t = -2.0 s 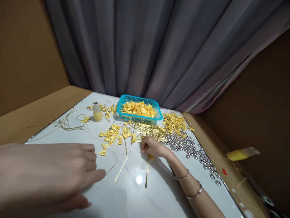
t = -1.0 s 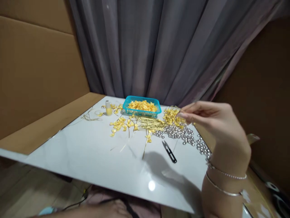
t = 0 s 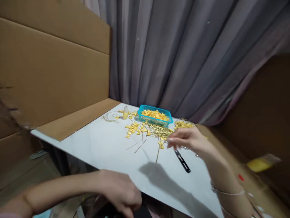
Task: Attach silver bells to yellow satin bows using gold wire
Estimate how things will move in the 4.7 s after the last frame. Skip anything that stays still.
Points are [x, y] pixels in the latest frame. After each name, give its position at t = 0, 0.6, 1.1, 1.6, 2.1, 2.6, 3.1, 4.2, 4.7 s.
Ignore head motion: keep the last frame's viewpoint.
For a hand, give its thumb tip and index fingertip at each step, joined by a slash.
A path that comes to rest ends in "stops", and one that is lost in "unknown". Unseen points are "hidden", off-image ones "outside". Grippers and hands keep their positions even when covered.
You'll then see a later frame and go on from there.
needle with thin thread: [166, 140] [155, 143] stops
left hand: outside/[126, 214] [159, 147]/[158, 156] [156, 143]/[153, 151] [150, 138]/[151, 141] [154, 144]/[153, 148] [155, 144]/[152, 148] [154, 141]/[152, 146] [153, 143]/[152, 147] [152, 144]/[152, 148]
right hand: [168, 141]/[169, 145] [156, 143]/[156, 145] [155, 141]/[156, 144] [152, 140]/[154, 146] [154, 139]/[155, 147] [155, 138]/[152, 144] [152, 143]/[153, 147] [155, 143]/[151, 142] [154, 144]/[151, 145]

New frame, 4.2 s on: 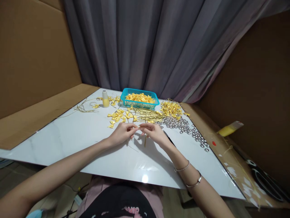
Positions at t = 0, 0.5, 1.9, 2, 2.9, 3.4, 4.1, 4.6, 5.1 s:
right hand: [141, 129]/[137, 128] [141, 130]/[138, 131] [141, 128]/[137, 131] [142, 128]/[138, 132] [141, 128]/[137, 131] [139, 130]/[136, 133] [139, 130]/[137, 132] [139, 132]/[138, 133] [143, 127]/[142, 124]

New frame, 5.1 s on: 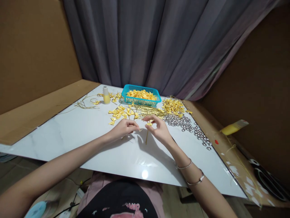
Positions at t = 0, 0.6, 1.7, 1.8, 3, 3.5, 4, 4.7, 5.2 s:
left hand: [140, 129]/[140, 131] [139, 127]/[141, 131] [141, 127]/[141, 132] [141, 128]/[141, 134] [138, 124]/[138, 132] [136, 123]/[136, 130] [143, 129]/[143, 133] [139, 128]/[136, 132] [140, 128]/[136, 133]
right hand: [145, 124]/[144, 122] [140, 125]/[143, 129] [140, 127]/[139, 128] [138, 130]/[140, 130] [147, 123]/[149, 128] [147, 122]/[150, 127] [139, 128]/[143, 134] [143, 122]/[142, 133] [138, 132]/[142, 138]

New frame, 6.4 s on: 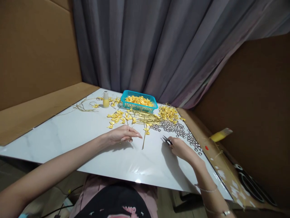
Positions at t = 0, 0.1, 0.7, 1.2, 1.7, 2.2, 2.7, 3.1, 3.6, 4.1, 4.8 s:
black thread snips: [168, 141] [172, 149] [151, 149] [148, 154] [147, 152] [146, 150] [145, 150] [146, 150] [146, 151] [174, 154] [167, 151]
needle with thin thread: [142, 137] [143, 138] [143, 139] [143, 141] [143, 140] [142, 140] [141, 140] [142, 140] [142, 140] [142, 134] [156, 153]
left hand: [140, 136]/[142, 139] [141, 136]/[143, 140] [142, 137]/[144, 141] [143, 140]/[144, 146] [143, 142]/[143, 147] [143, 141]/[143, 147] [143, 141]/[142, 146] [142, 141]/[143, 146] [143, 142]/[144, 146] [140, 132]/[142, 136] [151, 198]/[146, 197]
right hand: [173, 145]/[168, 145] [170, 145]/[166, 142] [151, 144]/[147, 154] [146, 145]/[141, 151] [145, 144]/[140, 146] [144, 144]/[140, 148] [144, 143]/[139, 146] [144, 144]/[139, 145] [145, 144]/[140, 147] [172, 150]/[173, 151] [157, 148]/[155, 152]

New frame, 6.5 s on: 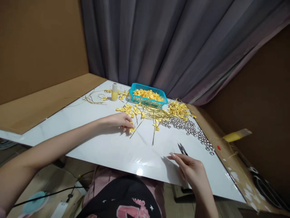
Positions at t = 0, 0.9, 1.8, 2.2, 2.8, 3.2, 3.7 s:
yellow satin bow: [131, 129] [151, 148] [151, 143] [150, 140] stops
needle with thin thread: [169, 156] [154, 148] [155, 146] [153, 149] [146, 147] stops
left hand: [135, 128]/[130, 130] [151, 145]/[150, 151] [151, 143]/[149, 148] [149, 139]/[147, 148] [149, 139]/[141, 147] stops
right hand: [171, 154]/[169, 159] [155, 149]/[152, 151] [158, 146]/[155, 150] [156, 151]/[150, 154] [146, 150]/[141, 158] stops

